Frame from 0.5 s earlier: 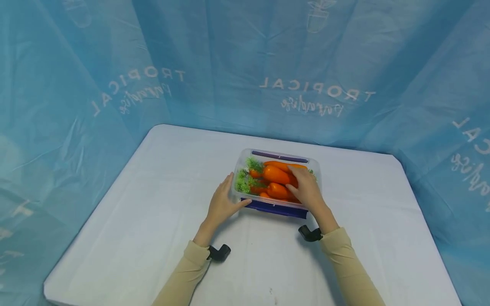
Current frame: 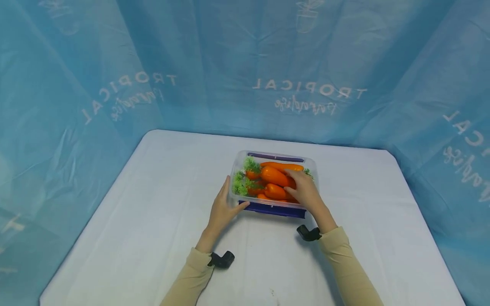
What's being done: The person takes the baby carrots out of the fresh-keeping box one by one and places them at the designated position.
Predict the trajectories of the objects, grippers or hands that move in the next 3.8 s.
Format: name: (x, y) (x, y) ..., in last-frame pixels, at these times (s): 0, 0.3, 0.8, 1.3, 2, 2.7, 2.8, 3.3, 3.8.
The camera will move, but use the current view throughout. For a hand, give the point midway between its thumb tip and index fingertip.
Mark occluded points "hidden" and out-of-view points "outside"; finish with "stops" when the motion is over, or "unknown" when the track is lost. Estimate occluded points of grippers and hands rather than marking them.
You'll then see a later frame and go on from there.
orange carrot with green leaves: (278, 177) (278, 177) (277, 177) (288, 170) (302, 170) (319, 171) (322, 171) (328, 172) (334, 176)
right hand: (278, 178) (279, 178) (278, 179) (287, 173) (302, 174) (318, 175) (320, 175) (327, 176) (333, 178)

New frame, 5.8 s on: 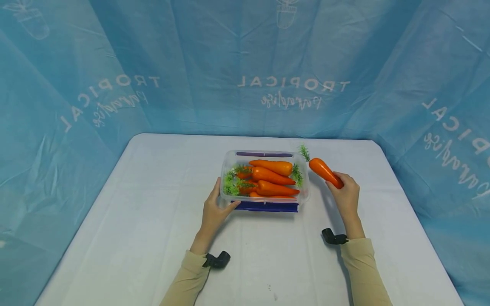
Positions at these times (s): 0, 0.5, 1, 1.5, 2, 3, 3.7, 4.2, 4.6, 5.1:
orange carrot with green leaves: (326, 173) (325, 176) (325, 178) (326, 179) (326, 181) stops
right hand: (323, 176) (323, 178) (323, 180) (323, 181) (323, 182) (322, 185) (323, 182) (323, 177) (321, 174) (315, 168)

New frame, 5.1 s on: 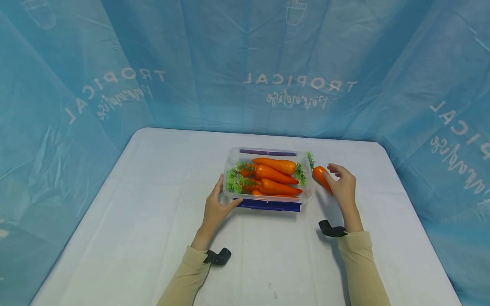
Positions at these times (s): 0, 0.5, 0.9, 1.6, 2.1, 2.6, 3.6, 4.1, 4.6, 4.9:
right hand: (319, 168) (312, 165) (305, 163) (293, 163) (286, 162) (285, 164) (282, 167) (281, 168) (282, 167) (285, 165)

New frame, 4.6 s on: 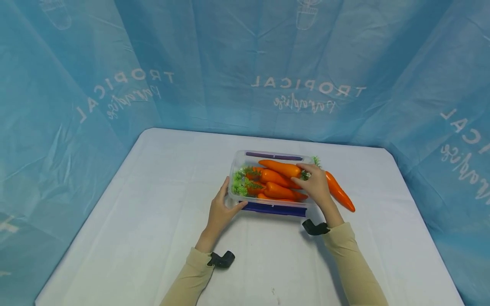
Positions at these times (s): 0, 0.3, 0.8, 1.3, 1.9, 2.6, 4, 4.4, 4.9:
light orange carrot with green leaves: (283, 168) (285, 165) (289, 166) (298, 166) (309, 166) (327, 168) (342, 176) (343, 178) (342, 183)
right hand: (288, 171) (291, 169) (296, 171) (305, 172) (316, 173) (333, 175) (346, 182) (348, 185) (347, 189)

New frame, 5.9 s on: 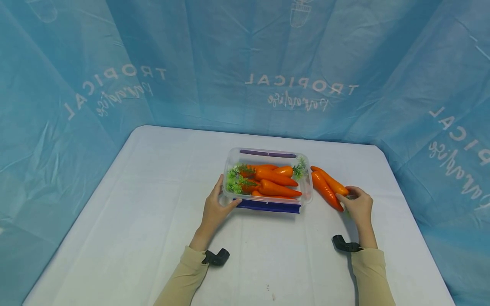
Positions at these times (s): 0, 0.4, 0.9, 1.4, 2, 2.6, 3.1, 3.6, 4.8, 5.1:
right hand: (335, 190) (334, 191) (335, 188) (332, 179) (323, 170) (306, 168) (294, 167) (282, 169) (268, 181) (267, 183)

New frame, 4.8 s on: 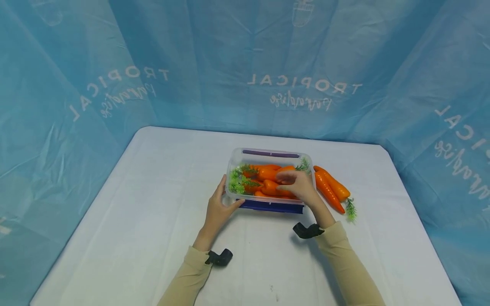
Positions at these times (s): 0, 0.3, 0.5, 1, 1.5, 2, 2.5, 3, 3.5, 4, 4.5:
orange carrot with green leaves: (280, 189) (280, 189) (280, 189) (279, 190) (278, 189) (279, 184) (280, 179) (281, 175) (293, 165) (311, 161) (325, 162)
right hand: (271, 181) (270, 184) (270, 184) (270, 187) (270, 187) (271, 181) (273, 177) (273, 174) (285, 164) (304, 159) (318, 159)

